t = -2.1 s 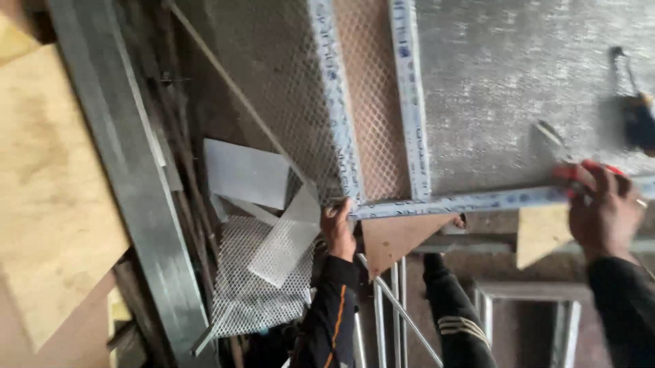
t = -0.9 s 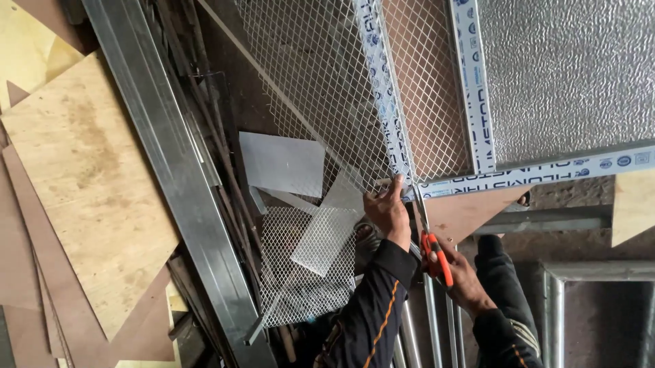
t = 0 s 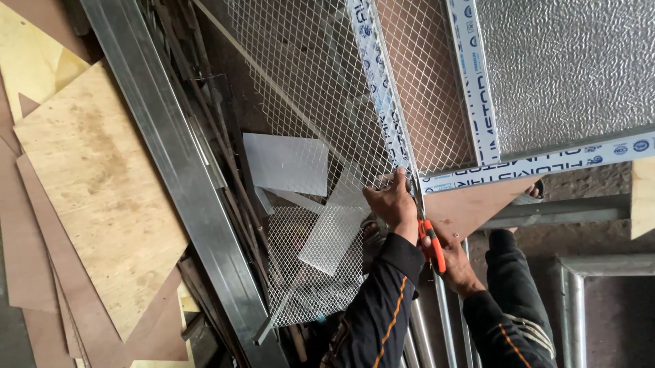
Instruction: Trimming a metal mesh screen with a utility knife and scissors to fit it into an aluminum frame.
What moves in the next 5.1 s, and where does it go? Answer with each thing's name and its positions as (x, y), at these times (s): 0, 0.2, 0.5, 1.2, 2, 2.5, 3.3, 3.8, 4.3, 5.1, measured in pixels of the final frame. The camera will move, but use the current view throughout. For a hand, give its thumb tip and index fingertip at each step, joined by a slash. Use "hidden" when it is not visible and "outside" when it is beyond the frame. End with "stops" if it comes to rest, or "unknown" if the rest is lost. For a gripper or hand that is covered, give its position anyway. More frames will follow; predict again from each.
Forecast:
orange-handled metal snips: (426, 224) (424, 221) (423, 220) (422, 221) (421, 216) (422, 214) (423, 212) (420, 209) (419, 202) (418, 199)
right hand: (416, 234)/(410, 222) (412, 232)/(410, 212) (414, 233)/(414, 212) (408, 232)/(408, 211) (411, 226)/(410, 206) (408, 225)/(409, 205) (410, 225)/(407, 215) (404, 221)/(406, 217) (409, 214)/(408, 210) (403, 209)/(407, 212)

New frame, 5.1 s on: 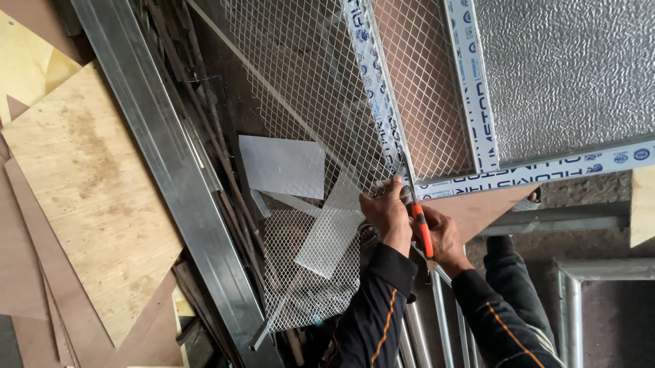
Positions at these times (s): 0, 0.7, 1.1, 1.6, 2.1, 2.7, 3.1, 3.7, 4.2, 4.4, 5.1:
orange-handled metal snips: (417, 206) (418, 207) (417, 203) (417, 195) (417, 195) (414, 188) (414, 187) (413, 183) (413, 180) (413, 178) (414, 171)
left hand: (399, 174)/(382, 185) (385, 181)/(392, 152) (385, 183)/(392, 156) (380, 185)/(392, 158) (378, 185)/(392, 158) stops
right hand: (402, 217)/(405, 219) (404, 218)/(407, 228) (405, 211)/(406, 216) (403, 206)/(404, 208) (399, 206)/(402, 208) (395, 198)/(400, 204) (397, 196)/(404, 207) (397, 195)/(402, 200) (396, 190)/(405, 201) (396, 191)/(407, 203) (398, 183)/(415, 173)

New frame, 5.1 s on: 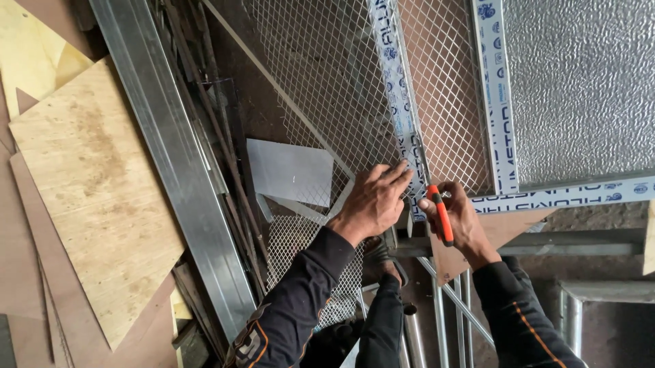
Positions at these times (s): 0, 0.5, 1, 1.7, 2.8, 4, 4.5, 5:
orange-handled metal snips: (433, 191) (431, 191) (430, 187) (430, 179) (431, 176) (427, 171) stops
left hand: (393, 198)/(409, 173) (391, 197)/(409, 173) (391, 196)/(411, 169) (388, 195)/(410, 168) (388, 195)/(411, 168) (382, 191)/(411, 166) (380, 190)/(408, 168) (374, 179)/(402, 158)
right hand: (417, 202)/(433, 192) (415, 200)/(425, 194) (413, 197)/(425, 192) (414, 189)/(424, 185) (415, 186)/(425, 180) (410, 178)/(424, 170) (410, 177)/(428, 169) (406, 179)/(422, 168)

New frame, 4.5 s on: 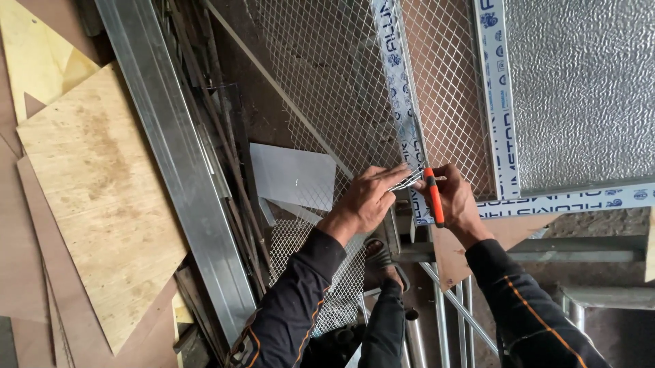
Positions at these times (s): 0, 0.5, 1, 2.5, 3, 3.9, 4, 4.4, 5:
large diamond metal mesh sheet: (372, 97) (375, 88) (384, 57) (356, 40) (356, 36) (358, 38) (359, 38) (357, 36) (360, 41)
left hand: (385, 195)/(412, 173) (379, 184)/(406, 163) (400, 192)/(410, 173) (385, 182)/(394, 179) (377, 171)/(391, 174) (377, 172)/(383, 185) (376, 172)/(382, 186) (378, 169)/(380, 189) (370, 171)/(371, 193)

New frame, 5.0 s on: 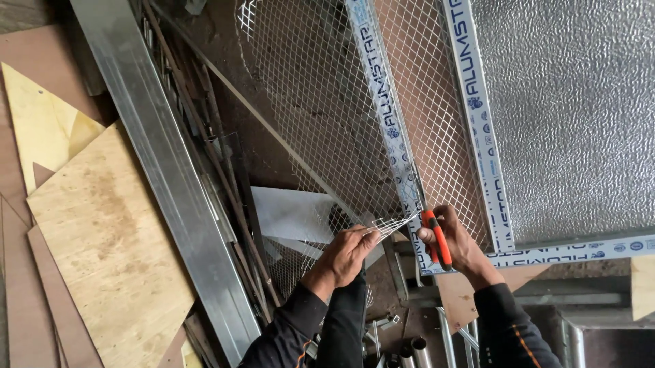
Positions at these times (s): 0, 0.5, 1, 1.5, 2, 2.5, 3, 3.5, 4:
left hand: (378, 235)/(378, 251) (382, 240)/(386, 253) (383, 240)/(390, 249) (384, 242)/(389, 250) (383, 242)/(392, 244) (383, 242)/(392, 246) (383, 241)/(397, 241) (382, 242)/(395, 244) (380, 242)/(391, 243)

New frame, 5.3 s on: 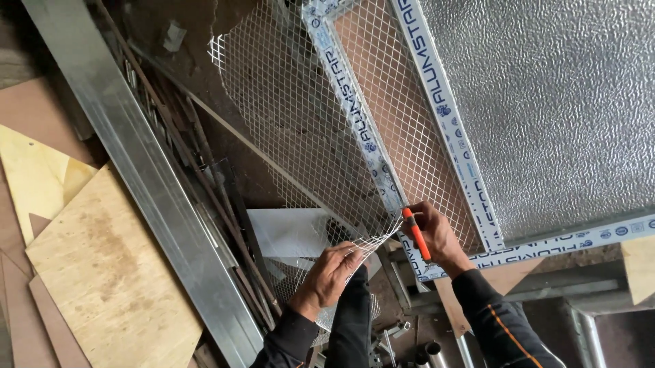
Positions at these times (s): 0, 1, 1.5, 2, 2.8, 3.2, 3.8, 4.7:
left hand: (357, 250)/(354, 276) (340, 246)/(362, 268) (342, 250)/(339, 275) (331, 203)/(308, 188) (297, 197)/(265, 194) (307, 222)/(294, 208) (359, 308)/(361, 280) (330, 280)/(333, 264)
right hand: (405, 222)/(407, 218) (401, 220)/(404, 211) (398, 213)/(400, 204) (396, 214)/(397, 196) (394, 214)/(396, 198) (397, 215)/(399, 199) stops

